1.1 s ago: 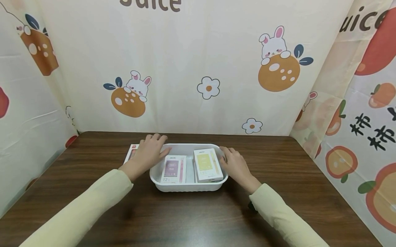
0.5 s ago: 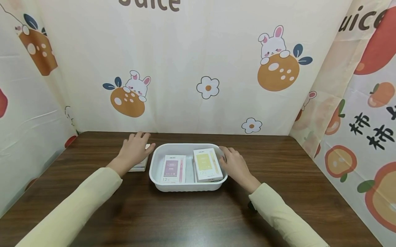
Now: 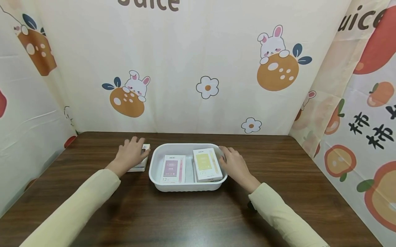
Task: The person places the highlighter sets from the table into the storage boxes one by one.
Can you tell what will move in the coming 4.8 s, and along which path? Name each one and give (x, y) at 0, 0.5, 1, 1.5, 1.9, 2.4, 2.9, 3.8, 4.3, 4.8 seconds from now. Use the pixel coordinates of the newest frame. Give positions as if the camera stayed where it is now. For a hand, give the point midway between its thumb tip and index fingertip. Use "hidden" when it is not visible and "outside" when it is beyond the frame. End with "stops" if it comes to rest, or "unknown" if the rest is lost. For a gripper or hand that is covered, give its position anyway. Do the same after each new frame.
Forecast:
white highlighter box with dark picture: (139, 158) (139, 156) (138, 156) (138, 156) (138, 156) (138, 155) (139, 150) (149, 142) (160, 147) (170, 151)
left hand: (144, 146) (145, 151) (145, 153) (145, 154) (144, 153) (145, 152) (144, 147) (155, 143) (167, 149) (178, 153)

